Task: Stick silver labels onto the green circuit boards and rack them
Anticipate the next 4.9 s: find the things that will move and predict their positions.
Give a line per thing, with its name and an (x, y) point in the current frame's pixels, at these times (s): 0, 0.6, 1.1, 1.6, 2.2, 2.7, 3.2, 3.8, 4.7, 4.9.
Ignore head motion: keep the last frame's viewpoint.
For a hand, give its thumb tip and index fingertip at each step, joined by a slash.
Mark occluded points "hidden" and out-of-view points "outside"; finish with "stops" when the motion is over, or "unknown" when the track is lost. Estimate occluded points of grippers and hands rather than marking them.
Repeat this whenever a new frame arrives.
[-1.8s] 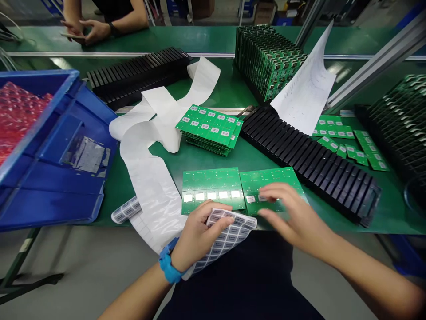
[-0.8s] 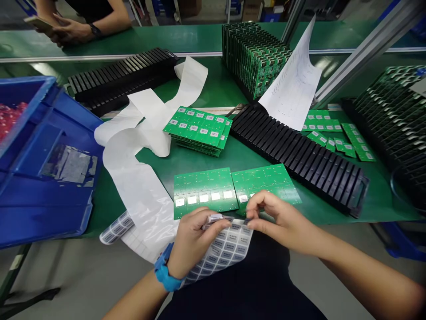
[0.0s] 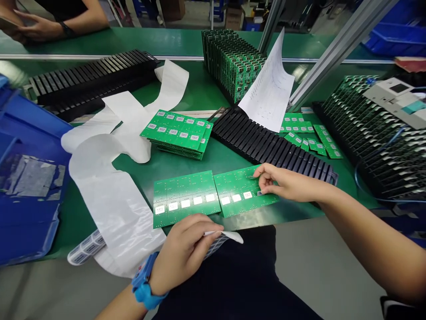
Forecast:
strip of silver labels: (218, 243) (218, 245) (219, 236) (218, 245) (219, 248) (220, 243) (220, 238) (199, 240) (205, 236) (214, 249)
left hand: (214, 234)/(224, 231) (216, 224)/(230, 222) (223, 216)/(233, 206) (220, 214)/(215, 233) (224, 218)/(231, 221) (223, 216)/(230, 219) (217, 211)/(222, 223) (203, 208)/(207, 215) (206, 208)/(207, 216) (223, 226)/(226, 231)
right hand: (264, 189)/(258, 179) (273, 184)/(275, 185) (270, 189)/(275, 190) (232, 204)/(235, 209) (265, 170)/(266, 172) (253, 171)/(247, 166) (254, 174)/(253, 174) (217, 219)/(209, 218) (229, 196)/(233, 203) (242, 172)/(247, 176)

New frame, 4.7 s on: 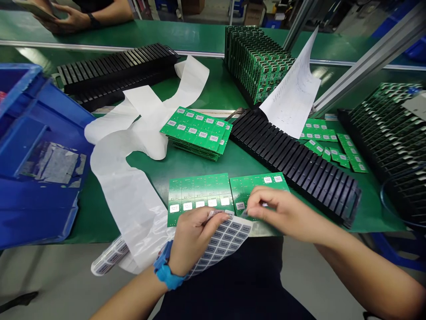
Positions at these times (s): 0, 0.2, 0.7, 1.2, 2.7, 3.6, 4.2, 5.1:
strip of silver labels: (223, 242) (232, 257) (236, 258) (239, 255) (242, 257) (206, 237) (210, 240) (200, 239)
left hand: (225, 213)/(225, 221) (242, 234)/(244, 239) (244, 234)/(243, 241) (244, 234)/(244, 240) (233, 237)/(232, 251) (188, 221)/(196, 233) (198, 219)/(207, 221) (190, 219)/(198, 222)
right hand: (251, 204)/(254, 211) (262, 178)/(266, 182) (260, 177)/(261, 170) (248, 181)/(242, 174) (230, 176)/(223, 169) (226, 188)/(221, 179) (222, 183)/(214, 180) (205, 227)/(215, 232)

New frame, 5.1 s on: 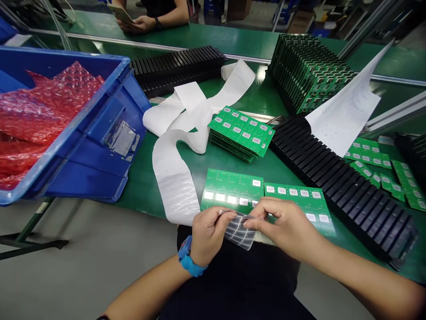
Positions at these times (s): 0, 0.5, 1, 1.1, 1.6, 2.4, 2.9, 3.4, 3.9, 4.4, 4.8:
strip of silver labels: (238, 231) (239, 225) (232, 229) (229, 231) (226, 227) (225, 225) (221, 235) (218, 235) (217, 237) (220, 234) (158, 214)
green circuit board panel: (233, 192) (233, 192) (233, 192) (233, 192) (233, 192) (233, 192) (233, 192) (233, 192) (233, 192) (233, 192) (287, 194)
green circuit board panel: (298, 204) (298, 204) (298, 204) (298, 204) (298, 204) (298, 204) (298, 204) (298, 204) (298, 204) (298, 204) (292, 216)
left hand: (230, 210)/(235, 215) (229, 210)/(235, 208) (221, 210)/(223, 214) (221, 213)/(226, 215) (219, 210)/(224, 211) (208, 206)/(220, 214) (207, 210)/(218, 216) (209, 210)/(217, 218) (209, 211)/(216, 222) (201, 216)/(214, 215) (127, 208)/(147, 210)
right hand: (245, 221)/(255, 228) (253, 210)/(247, 209) (251, 179)/(252, 185) (247, 177)/(250, 183) (248, 175)/(244, 163) (227, 191)/(221, 183) (223, 173)/(227, 178) (225, 172)/(224, 167) (212, 175)/(206, 173) (219, 196)/(223, 183) (297, 234)/(295, 201)

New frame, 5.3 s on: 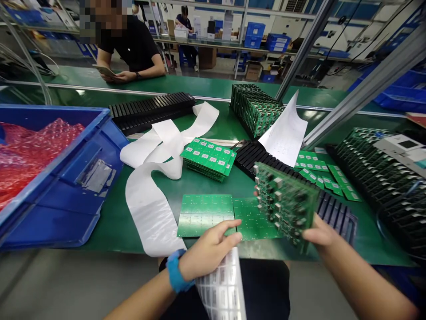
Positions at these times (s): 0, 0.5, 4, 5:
strip of silver labels: (221, 286) (232, 277) (170, 222) (180, 219)
green circuit board panel: (285, 203) (278, 213) hidden hidden
green circuit board panel: (286, 212) (274, 225) hidden hidden
left hand: (242, 232)/(244, 226) (247, 223)/(236, 239) (169, 185)/(175, 190) (202, 158)/(203, 168)
right hand: (294, 233)/(267, 188) (284, 254)/(247, 226) (276, 123)/(271, 118) (207, 145)/(206, 154)

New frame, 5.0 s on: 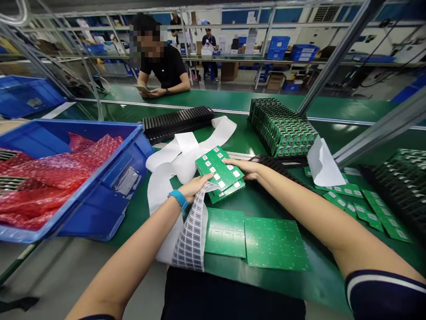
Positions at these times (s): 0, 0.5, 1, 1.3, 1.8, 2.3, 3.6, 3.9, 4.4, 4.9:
strip of silver labels: (192, 231) (205, 226) (216, 223) (222, 221) (220, 225) (223, 226) (226, 229) stops
stack of labelled circuit boards: (220, 173) (289, 173) (284, 173) (277, 170) (273, 171) (265, 169) (270, 171) (270, 170) (271, 170) (273, 167)
right hand: (223, 160)/(221, 167) (301, 163)/(293, 162) (293, 156)/(286, 162) (286, 167)/(293, 166) (286, 162)/(281, 148) (274, 163)/(265, 154) (284, 166)/(278, 159) (282, 170)/(273, 155) (283, 174)/(277, 156) (281, 184)/(280, 163)

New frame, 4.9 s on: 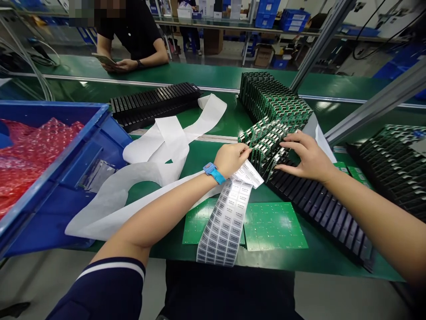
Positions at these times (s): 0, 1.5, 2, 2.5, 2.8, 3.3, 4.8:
strip of silver labels: (225, 218) (224, 204) (213, 205) (217, 204) (219, 202) (216, 199) (230, 217)
green circuit board with components: (256, 135) (260, 120) (252, 129) (256, 122) (260, 113) (255, 83) (331, 129)
left hand: (249, 149)/(247, 156) (238, 114)/(240, 118) (236, 125)/(236, 125) (239, 117)/(233, 124) (241, 109)/(237, 116) (231, 91)/(226, 107) (255, 157)/(248, 164)
right hand: (278, 168)/(279, 145) (269, 171)/(282, 153) (278, 165)/(294, 152) (287, 156)/(291, 145) (291, 159)/(295, 165) (280, 167)/(287, 168) (347, 107)/(332, 122)

